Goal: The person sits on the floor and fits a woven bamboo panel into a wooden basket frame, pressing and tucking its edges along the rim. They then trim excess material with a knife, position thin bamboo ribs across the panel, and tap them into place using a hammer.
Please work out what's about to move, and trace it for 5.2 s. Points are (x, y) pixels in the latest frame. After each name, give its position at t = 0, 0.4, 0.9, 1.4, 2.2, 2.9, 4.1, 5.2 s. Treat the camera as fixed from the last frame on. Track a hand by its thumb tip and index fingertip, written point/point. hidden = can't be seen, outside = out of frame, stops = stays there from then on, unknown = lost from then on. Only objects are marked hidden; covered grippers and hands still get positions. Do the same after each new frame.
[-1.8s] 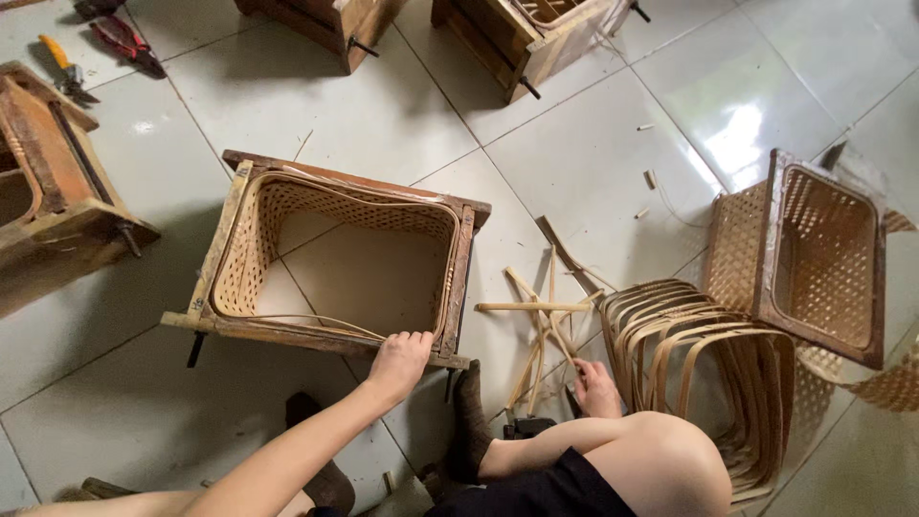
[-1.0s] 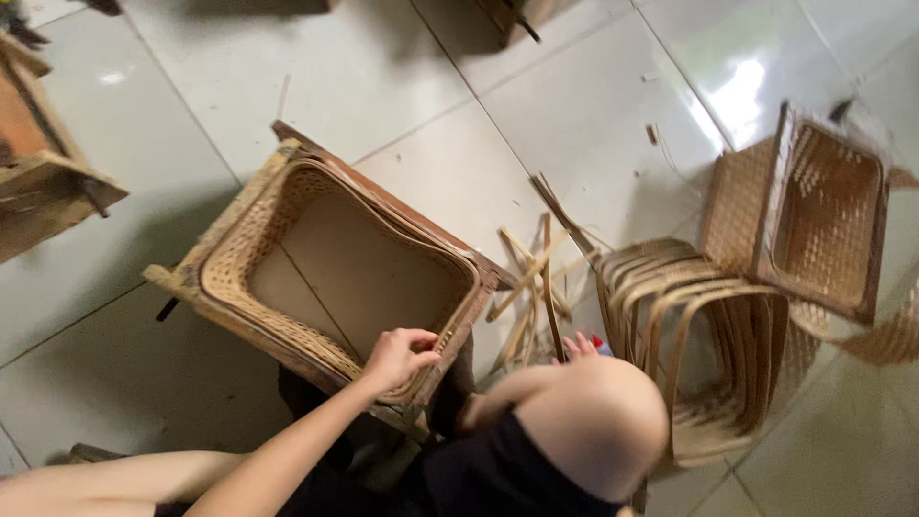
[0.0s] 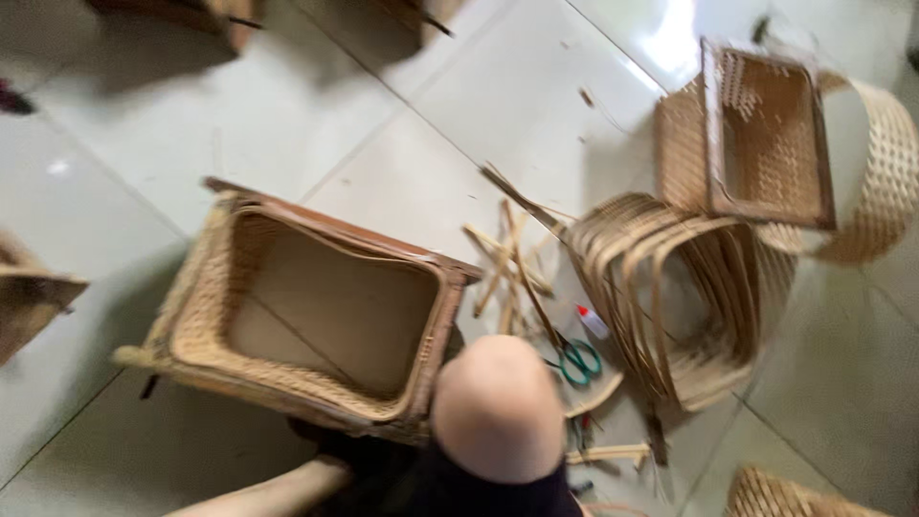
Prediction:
wooden basket frame with woven panel: (309, 316) (309, 316) (327, 305) (323, 306) (318, 306) (316, 302) (319, 309) (305, 314)
knife with wooden handle: (574, 456) (631, 466) (724, 482) (462, 426) (435, 411) (459, 407) hidden hidden
long flat bamboo rib: (499, 261) (499, 261) (499, 261) (499, 261) (499, 261) (499, 261) hidden (620, 130)
left hand: (475, 510)/(479, 415) (426, 361)/(418, 307) (463, 290)/(453, 281) (468, 303)/(453, 290) (462, 305)/(448, 291) (460, 303)/(452, 287) (452, 376)/(433, 324) (501, 296)/(482, 258)
right hand: (503, 409)/(509, 396) (552, 400)/(560, 387) (708, 475)/(714, 449) (463, 368)/(471, 355) (446, 350)/(457, 351) (447, 342)/(442, 345) (542, 431)/(539, 434) (584, 116)/(573, 127)

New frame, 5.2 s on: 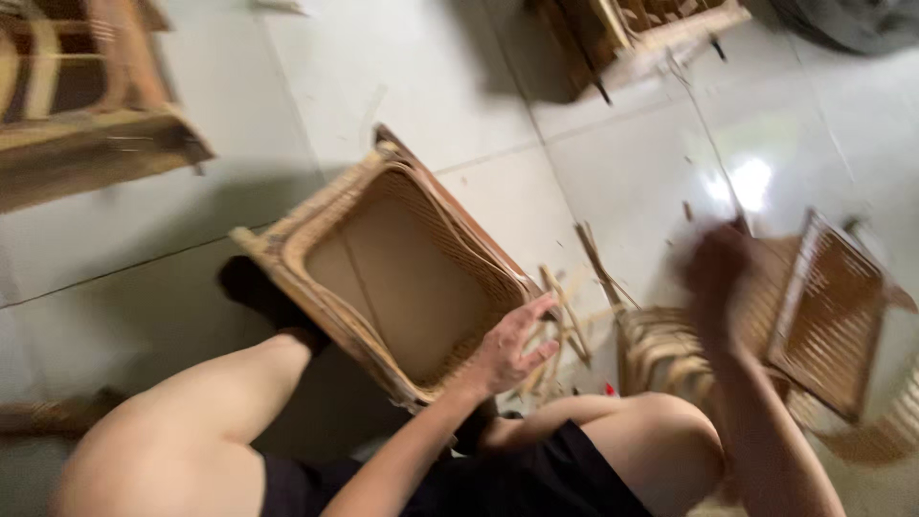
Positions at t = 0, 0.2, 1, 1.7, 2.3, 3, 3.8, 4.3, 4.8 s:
long flat bamboo rib: (725, 251) (517, 220) (461, 245) (421, 256) (422, 256) (446, 252) (385, 232) (379, 252) (422, 242)
long curved bamboo rib: hidden hidden hidden hidden hidden hidden (570, 322) (576, 306) (473, 220)
left hand: (553, 342)/(548, 300) (524, 319)/(533, 297) (498, 294)/(499, 291) (477, 296)/(472, 291) (472, 297)/(471, 285) (479, 283)/(473, 290) (385, 227)/(376, 230) (381, 248)/(386, 240) (484, 349)/(477, 310)
right hand: (715, 226)/(698, 230) (506, 165)/(494, 168) (412, 185)/(416, 169) (380, 215)/(379, 209) (385, 218)/(387, 207) (463, 213)/(459, 187) (583, 320)/(586, 316) (571, 292)/(580, 294) (486, 176)/(462, 178)

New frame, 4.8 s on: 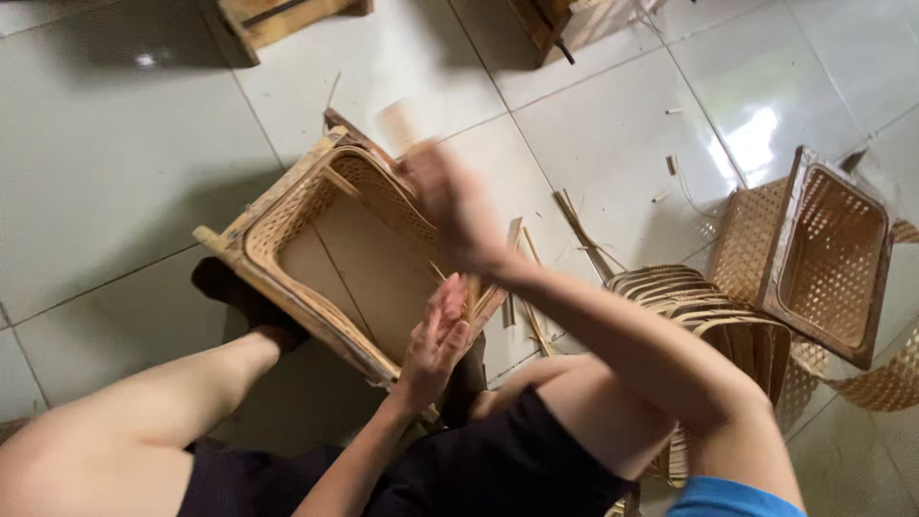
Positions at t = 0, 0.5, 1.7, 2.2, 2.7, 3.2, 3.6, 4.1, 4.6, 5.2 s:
wooden basket frame with woven panel: (352, 258) (352, 258) (352, 258) (376, 265) (378, 189) (363, 196) (354, 230) (377, 234) (381, 236) (409, 232)
hammer: (547, 458) (547, 458) (547, 458) (547, 458) (547, 458) (547, 458) (541, 442) (559, 361) (532, 333) (375, 277)
long curved bamboo rib: (431, 194) (388, 241) (392, 261) (386, 200) stops
left hand: (463, 324)/(453, 287) (445, 314)/(444, 306) (431, 277)/(429, 276) unknown
right hand: (439, 148)/(416, 154) (346, 196)/(360, 194) (386, 258)/(384, 234) (421, 382)/(397, 327) (483, 272)/(450, 243) (546, 352)/(546, 336) (520, 424)/(542, 414) (548, 367)/(548, 358) (524, 345)/(531, 325) (360, 300)/(315, 275)

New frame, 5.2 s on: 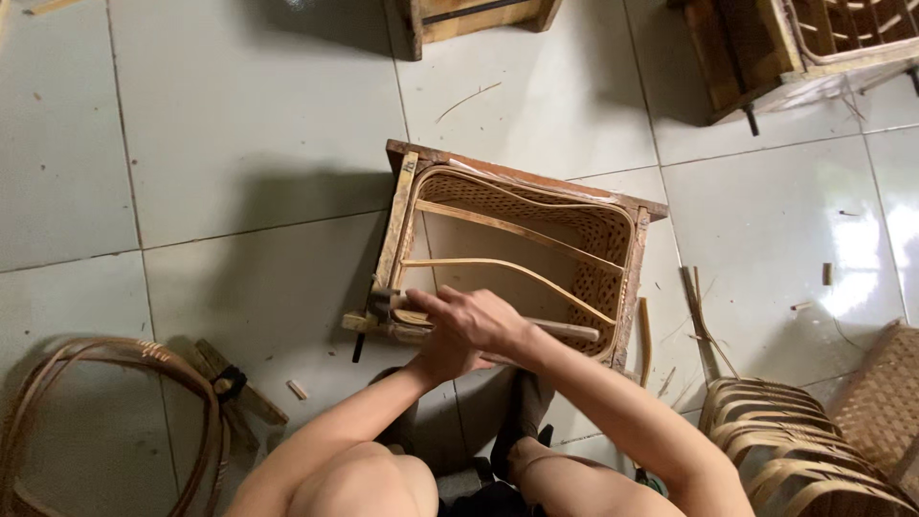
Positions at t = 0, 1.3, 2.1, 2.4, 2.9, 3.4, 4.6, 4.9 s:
wooden basket frame with woven panel: (510, 266) (509, 268) (460, 268) (449, 263) (464, 274) (469, 275) (462, 271) (460, 272)
hammer: (474, 316) (482, 267) (596, 475) (592, 460) stops
short bamboo rib: (645, 342) (645, 342) (645, 342) (645, 342) (650, 335) (611, 292) (585, 280) (588, 274)
left hand: (492, 366)/(491, 314) (488, 372)/(491, 332) (466, 374)/(479, 332) (456, 373)/(473, 333) (474, 378)/(487, 330) (486, 376)/(489, 342) (523, 213)/(523, 200) (526, 208)/(522, 198)
right hand: (442, 322)/(407, 284) (424, 254)/(402, 217) (563, 466)/(600, 469) (593, 433)/(627, 424) (642, 294)/(647, 290) (631, 218)/(610, 220) (548, 224)/(556, 232) (544, 227)/(553, 232)

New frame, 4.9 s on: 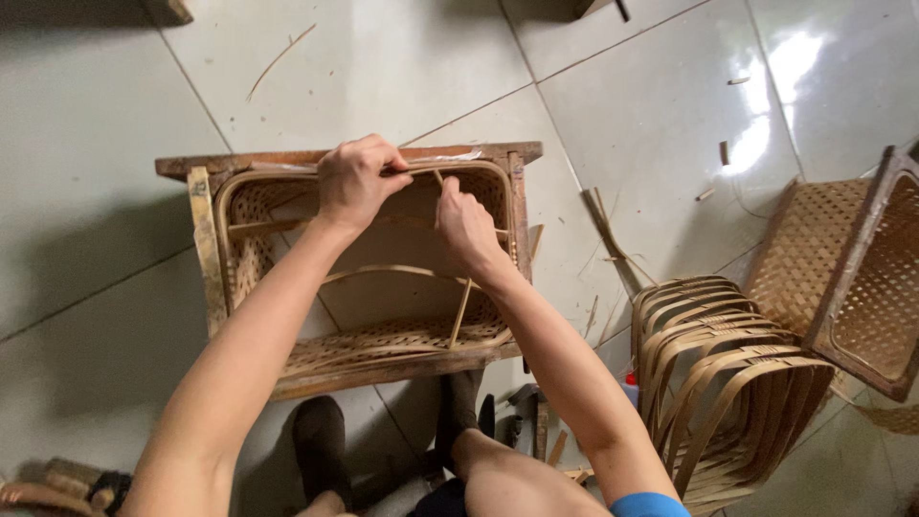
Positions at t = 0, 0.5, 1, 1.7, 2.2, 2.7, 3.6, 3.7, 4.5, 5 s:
wooden basket frame with woven panel: (359, 269) (360, 267) (375, 267) (380, 261) (379, 262) (381, 261) (363, 271) (363, 271) (393, 257) (406, 259)
short bamboo rib: (536, 241) (536, 244) (547, 232) (444, 258) (445, 264) (434, 263) (424, 270) stops
short bamboo rib: hidden hidden (557, 341) (557, 341) (557, 341) (557, 341) (557, 341) (569, 339) (380, 325) (362, 292)
left hand: (407, 176)/(398, 167) (394, 379)/(376, 341) (396, 380)/(386, 346) (401, 264)/(399, 245) (401, 173)/(397, 157) (404, 161)/(399, 156) (364, 468)/(361, 450) (341, 451)/(338, 428) (385, 380)/(371, 348) (390, 382)/(376, 354)
right hand: (433, 193)/(445, 194) (522, 233)/(536, 229) (553, 159)/(548, 123) (430, 170)/(435, 177) (419, 183)/(430, 184) (400, 182)/(407, 184) (575, 230)/(598, 219) (575, 269)/(606, 254) (446, 169)/(420, 167) (404, 156)/(398, 170)

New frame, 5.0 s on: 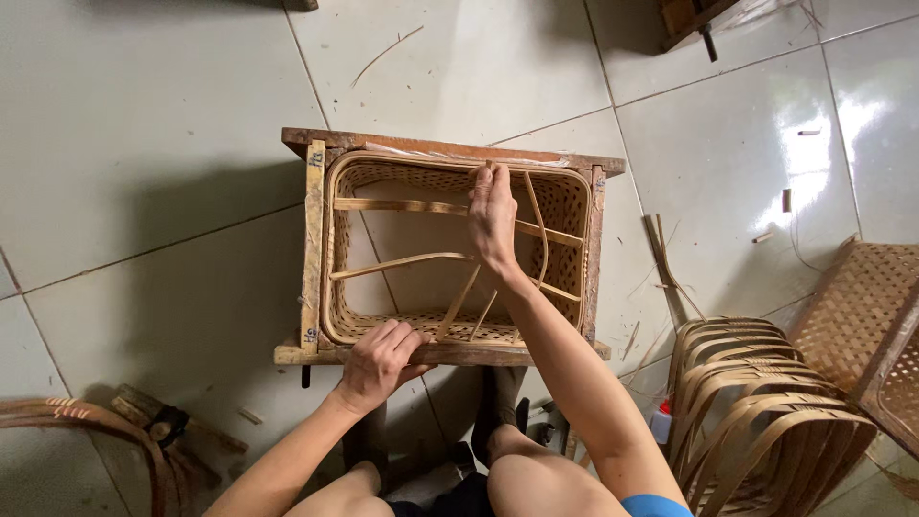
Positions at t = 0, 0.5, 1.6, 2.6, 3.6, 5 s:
wooden basket frame with woven panel: (457, 256) (448, 253) (427, 269) (474, 251) (467, 251) (428, 258)
hammer: (572, 431) (572, 431) (572, 431) hidden hidden (635, 384)
short bamboo rib: (662, 263) (662, 263) (663, 227) (451, 255) (455, 255) (423, 250)
left hand: (429, 370)/(420, 340) (456, 157)/(455, 148) (380, 157)/(383, 151) (414, 161)/(409, 155) (408, 163)/(403, 156) (393, 159)/(393, 153)
right hand: (485, 155)/(474, 168) (453, 168)/(463, 162) (649, 174)/(665, 159) (453, 158)/(442, 165) (423, 179)/(434, 188) (618, 357)/(609, 353)

